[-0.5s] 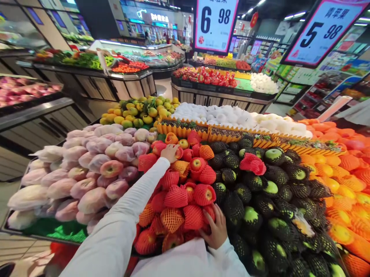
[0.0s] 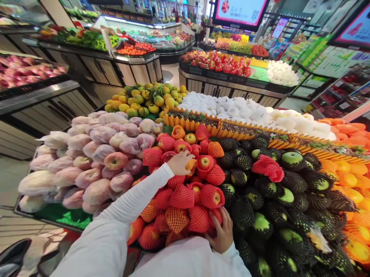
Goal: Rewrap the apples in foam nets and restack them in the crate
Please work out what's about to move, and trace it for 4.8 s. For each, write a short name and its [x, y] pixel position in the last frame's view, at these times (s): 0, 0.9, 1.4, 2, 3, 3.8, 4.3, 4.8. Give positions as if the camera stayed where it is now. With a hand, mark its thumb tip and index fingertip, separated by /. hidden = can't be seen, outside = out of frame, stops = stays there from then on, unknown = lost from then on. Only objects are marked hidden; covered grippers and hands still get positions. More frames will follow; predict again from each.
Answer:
red foam net: [268, 168] [268, 168] [268, 168] [268, 168] [269, 170] [223, 241] [236, 256] [240, 271]
apple in orange foam net: [190, 165] [189, 133] [185, 137] stops
left hand: [189, 171]/[193, 158] [193, 140]/[189, 126] [197, 163]/[198, 155] [197, 171]/[196, 152] unknown
right hand: [208, 228]/[210, 213] [207, 228]/[210, 213] [208, 228]/[211, 213] [208, 229]/[211, 214] [273, 184]/[278, 182] outside/[234, 274] outside outside

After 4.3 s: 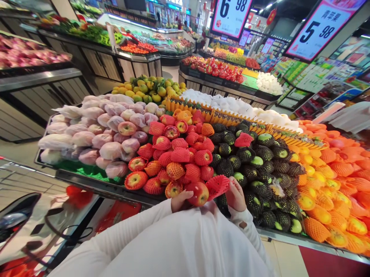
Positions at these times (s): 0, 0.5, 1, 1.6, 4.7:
red foam net: [217, 186] [219, 192] [214, 183] [214, 189] [206, 195]
left hand: [193, 191]/[203, 192] [191, 195]/[206, 192] [186, 193]/[198, 192] [186, 191]/[200, 187] unknown
right hand: [230, 183]/[230, 186] [227, 191]/[232, 191] [219, 181]/[219, 180] [215, 185]/[215, 186] [215, 176]/[213, 171]

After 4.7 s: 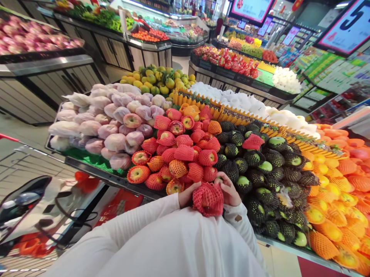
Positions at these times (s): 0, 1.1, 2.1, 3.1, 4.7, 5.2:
red apple: hidden [205, 184] [210, 185] [216, 190] [209, 172] [209, 172]
red foam net: [208, 199] [206, 183] [210, 185] [216, 190] [209, 172] [209, 172]
apple in red foam net: hidden hidden hidden [202, 146] [207, 127] [206, 129]
right hand: [220, 182]/[217, 175] [220, 183]/[216, 183] [220, 192]/[216, 186] [214, 198]/[224, 181] [202, 183]/[214, 169] [201, 183]/[214, 168]

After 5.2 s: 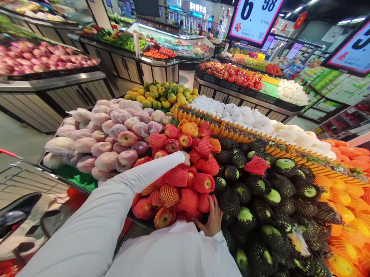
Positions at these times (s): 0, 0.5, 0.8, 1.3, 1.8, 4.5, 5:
orange-red apple: hidden hidden [191, 158] [198, 147] [215, 232] [186, 271] [157, 256]
red foam net: [257, 165] [257, 165] [257, 165] [257, 165] [257, 165] [250, 179] [189, 233]
right hand: [194, 216]/[210, 197] [193, 217]/[210, 197] [193, 216]/[210, 197] [197, 217]/[212, 200] [207, 238]/[216, 214] [258, 210]/[259, 202] [180, 276]/[179, 268]

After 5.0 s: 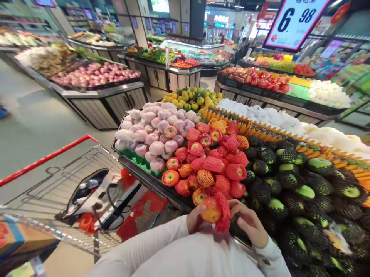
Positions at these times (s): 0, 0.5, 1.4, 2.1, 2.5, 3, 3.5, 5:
orange-red apple: [210, 210] [216, 209] [226, 207] [253, 227] [272, 241] [255, 241] [221, 191] [220, 178]
red foam net: [223, 212] [205, 204] [240, 215] [279, 258] [284, 246] [259, 244] [222, 192] [220, 178]
right hand: [235, 218]/[230, 218] [210, 196]/[211, 199] [250, 209]/[249, 211] [278, 242]/[278, 242] [287, 228]/[285, 230] [277, 223]/[262, 216] [239, 198]/[240, 192] [237, 192]/[238, 189]

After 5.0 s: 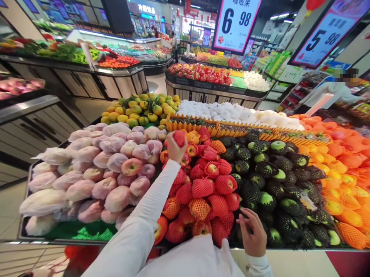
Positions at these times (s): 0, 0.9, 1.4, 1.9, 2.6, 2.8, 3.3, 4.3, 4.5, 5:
apple in red foam net: [179, 138] [175, 147] stops
red apple: hidden hidden hidden hidden hidden [165, 160] [169, 178] [173, 184] [173, 184] [174, 169]
yellow-pink apple: hidden hidden hidden hidden hidden hidden hidden [208, 164] [211, 180] [200, 184]
left hand: [185, 141]/[175, 133] [189, 172]/[192, 170] unknown
right hand: [241, 218]/[241, 212] [238, 220]/[237, 214] [198, 171]/[199, 167] [194, 180]/[197, 167] [192, 181]/[192, 171] [189, 183]/[189, 177] [184, 187]/[186, 176] [206, 167]/[210, 163] [214, 180]/[211, 178] [203, 182]/[199, 182]

